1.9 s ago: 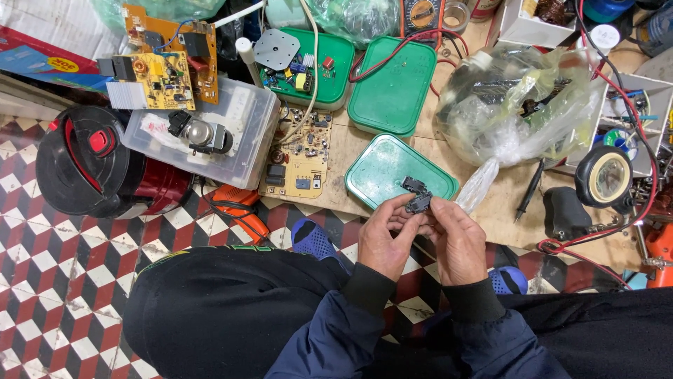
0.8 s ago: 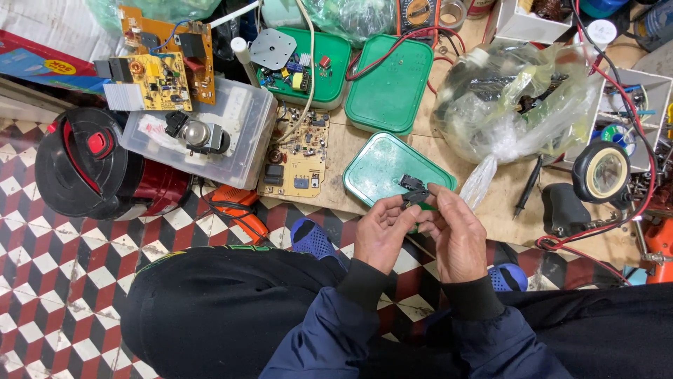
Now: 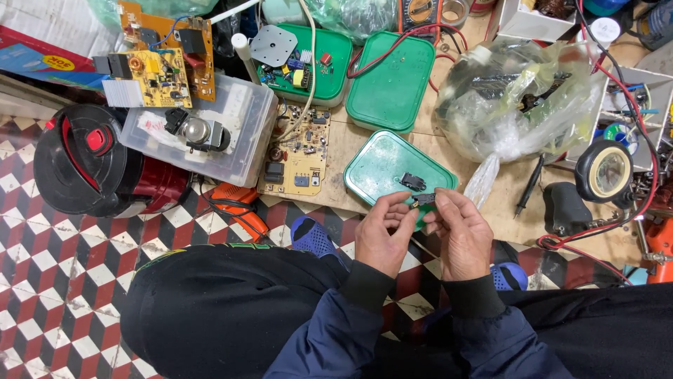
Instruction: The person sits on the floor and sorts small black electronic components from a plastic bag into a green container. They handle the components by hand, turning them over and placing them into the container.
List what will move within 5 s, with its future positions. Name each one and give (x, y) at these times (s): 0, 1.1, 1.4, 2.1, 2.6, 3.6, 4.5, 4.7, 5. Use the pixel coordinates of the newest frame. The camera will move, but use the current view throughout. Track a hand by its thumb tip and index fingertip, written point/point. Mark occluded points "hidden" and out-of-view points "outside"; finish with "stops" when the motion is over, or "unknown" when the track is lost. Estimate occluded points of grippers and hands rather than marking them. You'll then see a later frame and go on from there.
left hand: (418, 213)/(408, 194) (412, 210)/(407, 195) (413, 211)/(407, 196) (412, 210)/(405, 199) (408, 207)/(407, 201) (404, 204)/(406, 196) stops
right hand: (439, 198)/(439, 190) (425, 205)/(431, 188) (430, 203)/(431, 192) (432, 203)/(434, 192) (431, 202)/(433, 189) (438, 201)/(437, 193) stops

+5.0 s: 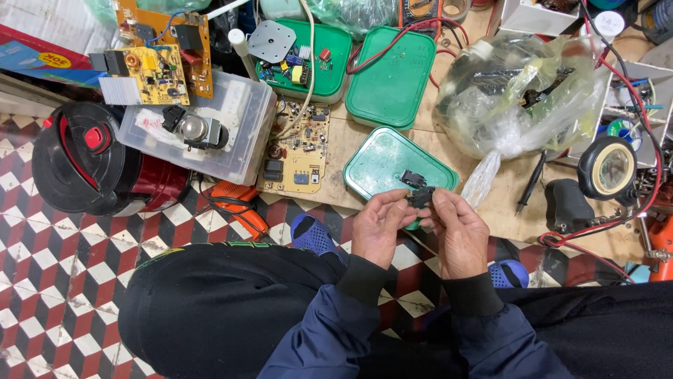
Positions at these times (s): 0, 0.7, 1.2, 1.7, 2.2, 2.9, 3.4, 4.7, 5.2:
small black switch component: (421, 197) (419, 197) (423, 197) (419, 197) (419, 197) (423, 200) (418, 200) (420, 199) (444, 206)
left hand: (402, 202)/(404, 191) (417, 204)/(410, 190) (419, 204)/(412, 189) (412, 211)/(409, 194) (409, 207)/(407, 194) (411, 213)/(409, 199) (408, 214)/(403, 199) (410, 215)/(403, 196) (442, 224)/(438, 203)
right hand: (437, 197)/(433, 192) (432, 198)/(429, 191) (444, 197)/(441, 190) (435, 199)/(431, 192) (440, 197)/(427, 189) (438, 206)/(429, 198) (433, 205)/(426, 196) (440, 206)/(432, 196) (467, 206)/(445, 193)

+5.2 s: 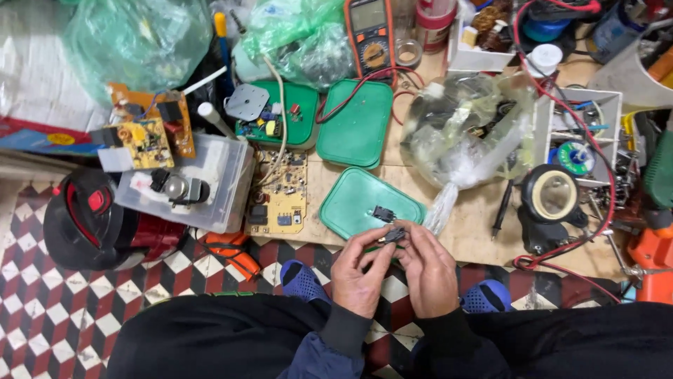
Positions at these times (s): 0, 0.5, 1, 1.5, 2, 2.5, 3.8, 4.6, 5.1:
small black switch component: (395, 235) (386, 238) (384, 240) (373, 242) (365, 238) (365, 237) hidden (402, 217) (366, 210)
left hand: (393, 252)/(387, 232) (384, 254)/(378, 237) (386, 249)/(379, 235) (380, 251)/(369, 238) (366, 248)/(360, 227) (361, 245)/(355, 226) unknown
right hand: (418, 233)/(398, 221) (405, 237)/(390, 224) (397, 235)/(388, 226) (380, 243)/(383, 229) (367, 242)/(371, 227) (371, 247)/(370, 232) unknown

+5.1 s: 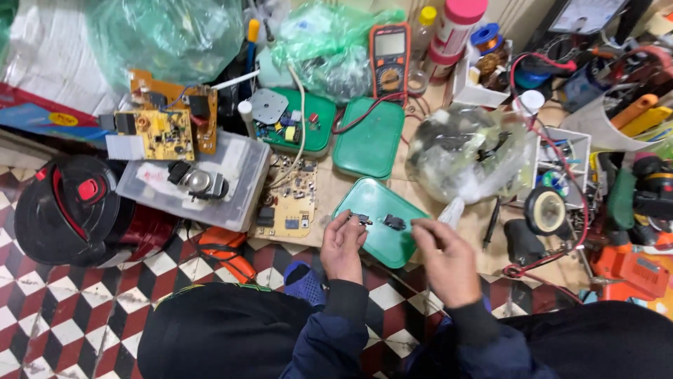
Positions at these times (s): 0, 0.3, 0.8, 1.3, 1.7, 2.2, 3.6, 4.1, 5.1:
small black switch component: (361, 219) (360, 228) (387, 231) (397, 236) stops
left hand: (355, 221)/(347, 214) (356, 228)/(347, 218) (379, 234)/(376, 222) (393, 242)/(388, 231) (396, 244)/(389, 231) (388, 243)/(375, 227) (390, 244)/(385, 234) stops
right hand: (420, 232)/(417, 220) (379, 237)/(378, 224) (403, 242)/(402, 232) (408, 245)/(410, 232) stops

